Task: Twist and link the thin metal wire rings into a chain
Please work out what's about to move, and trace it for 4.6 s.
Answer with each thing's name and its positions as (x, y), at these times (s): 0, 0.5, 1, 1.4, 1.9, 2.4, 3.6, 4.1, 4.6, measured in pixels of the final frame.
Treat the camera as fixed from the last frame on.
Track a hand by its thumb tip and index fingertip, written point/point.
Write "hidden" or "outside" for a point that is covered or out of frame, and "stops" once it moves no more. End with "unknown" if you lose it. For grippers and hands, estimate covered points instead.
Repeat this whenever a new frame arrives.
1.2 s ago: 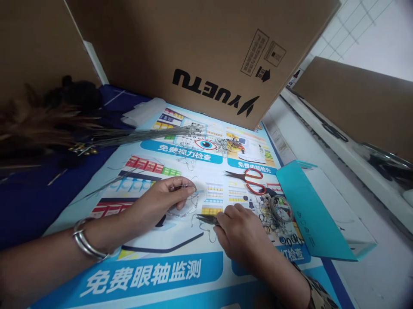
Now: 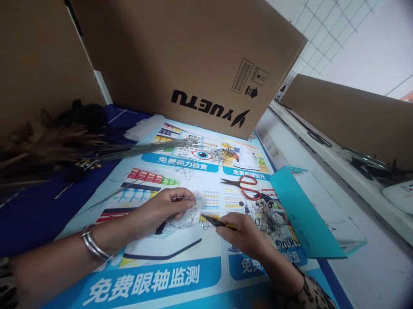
chain of thin wire rings: (186, 213) (187, 214) (186, 223) (186, 223) (182, 224) (181, 231) (191, 218) (192, 220) (192, 223)
left hand: (195, 201)/(193, 205) (196, 206)/(194, 210) (200, 210)/(196, 213) (202, 211)/(197, 213) (197, 214)/(193, 217) (187, 227)/(190, 231) (205, 205)/(199, 211) (202, 204)/(196, 213) (203, 205)/(197, 215)
right hand: (220, 229)/(225, 238) (225, 224)/(226, 228) (218, 227)/(217, 221) (222, 226)/(219, 217) (226, 224)/(225, 222) (225, 234)/(224, 232) (227, 227)/(228, 229) (226, 230)/(227, 236) (222, 232)/(223, 237)

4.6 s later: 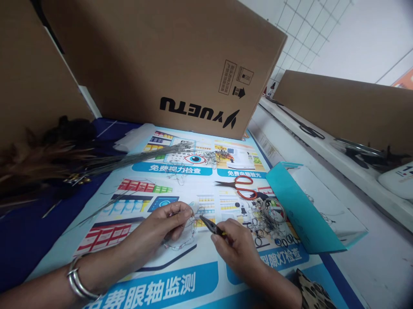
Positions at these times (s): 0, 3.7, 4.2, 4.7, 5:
dark needle-nose pliers: (216, 229) (204, 233) (203, 232) (203, 230) (211, 227)
chain of thin wire rings: (184, 228) (159, 241) (155, 245) (157, 240) (164, 225)
right hand: (216, 235)/(217, 240) (205, 238)/(209, 250) (206, 239)/(208, 248) (205, 233)/(212, 245) (214, 230)/(217, 239)

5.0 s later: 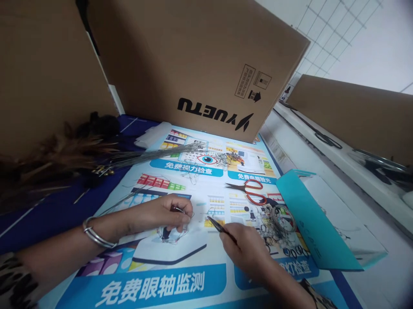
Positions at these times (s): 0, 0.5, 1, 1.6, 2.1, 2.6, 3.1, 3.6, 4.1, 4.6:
chain of thin wire rings: (179, 223) (186, 221) (187, 221) (187, 227) (188, 231) (187, 235) (185, 238) (185, 236) (187, 233) (188, 237)
left hand: (192, 220)/(187, 222) (196, 209)/(192, 213) (197, 208)/(197, 214) (198, 211)/(197, 217) (197, 224)/(194, 221) (197, 220)/(202, 222) (197, 219)/(194, 223) (195, 219)/(193, 222) (192, 216)/(192, 219) (195, 220)/(195, 224)
right hand: (224, 233)/(226, 242) (223, 240)/(224, 245) (224, 242)/(225, 247) (228, 243)/(230, 249) (231, 244)/(233, 250) (231, 242)/(233, 248) (232, 242)/(233, 248) (232, 242)/(232, 246) stops

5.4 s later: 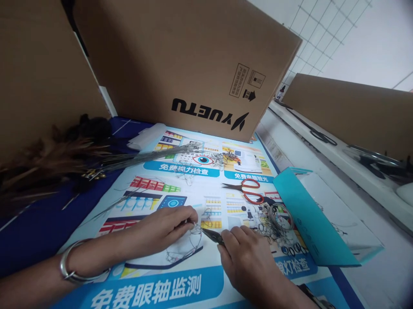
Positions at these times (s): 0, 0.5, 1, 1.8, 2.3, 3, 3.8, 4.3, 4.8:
dark needle-nose pliers: (217, 238) (221, 234) (222, 233) (222, 231) (223, 232) (225, 225) (215, 235) (213, 238) (209, 242)
chain of thin wire rings: (186, 242) (186, 243) (185, 243) (185, 242) (186, 242) (185, 236) (185, 241) (184, 244) (177, 251)
left hand: (191, 224)/(194, 227) (191, 226)/(195, 228) (193, 229)/(198, 233) (196, 230)/(196, 235) (196, 229)/(194, 231) (195, 222)/(195, 225) (195, 226)/(195, 231) (195, 230)/(194, 235) (192, 240)/(190, 242)
right hand: (223, 243)/(223, 242) (226, 241)/(226, 241) (228, 239)/(227, 239) (227, 238)/(226, 239) (228, 238)/(229, 241) (229, 235)/(225, 228) (219, 243)/(216, 241) (217, 245)/(215, 243) (214, 250)/(213, 248)

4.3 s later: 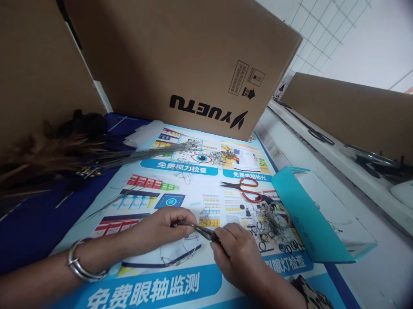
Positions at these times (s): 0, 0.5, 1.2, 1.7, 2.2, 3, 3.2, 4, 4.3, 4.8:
dark needle-nose pliers: (212, 236) (207, 241) (206, 245) (204, 248) (207, 241) (209, 240) (209, 239) stops
chain of thin wire rings: (182, 243) (175, 250) (172, 253) (170, 257) (176, 245) (180, 243) stops
left hand: (194, 228)/(193, 233) (190, 238)/(188, 241) (188, 244)/(187, 245) (185, 247)/(183, 249) (191, 235)/(190, 238) (193, 228)/(189, 232) (193, 227)/(189, 231) (194, 226)/(192, 229) (194, 226)/(192, 230) (189, 225)/(186, 231)
right hand: (215, 243)/(214, 241) (212, 249)/(211, 246) (210, 254)/(209, 252) (209, 257)/(210, 259) (211, 247)/(217, 259) (212, 247)/(218, 257) (212, 248)/(218, 256) (213, 244)/(214, 251) (213, 242)/(212, 246) (213, 244)/(214, 249)

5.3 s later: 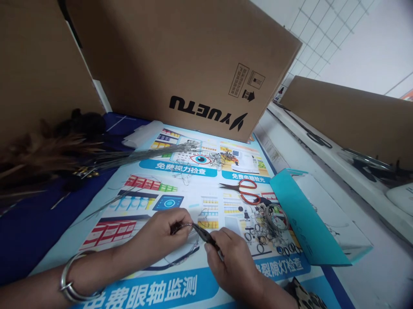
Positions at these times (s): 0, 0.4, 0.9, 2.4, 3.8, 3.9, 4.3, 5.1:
dark needle-nose pliers: (207, 237) (208, 237) (215, 233) (214, 232) (211, 238) stops
left hand: (188, 227)/(186, 233) (190, 228)/(187, 234) (192, 221)/(187, 227) (195, 230)/(196, 229) (194, 233)/(195, 236) (193, 233)/(196, 235) (196, 230)/(202, 231) (197, 232)/(197, 235)
right hand: (211, 245)/(210, 249) (211, 244)/(211, 251) (219, 239)/(224, 249) (216, 240)/(219, 248) (212, 244)/(217, 255) (213, 245)/(217, 256) (213, 243)/(217, 254) (210, 242)/(212, 251)

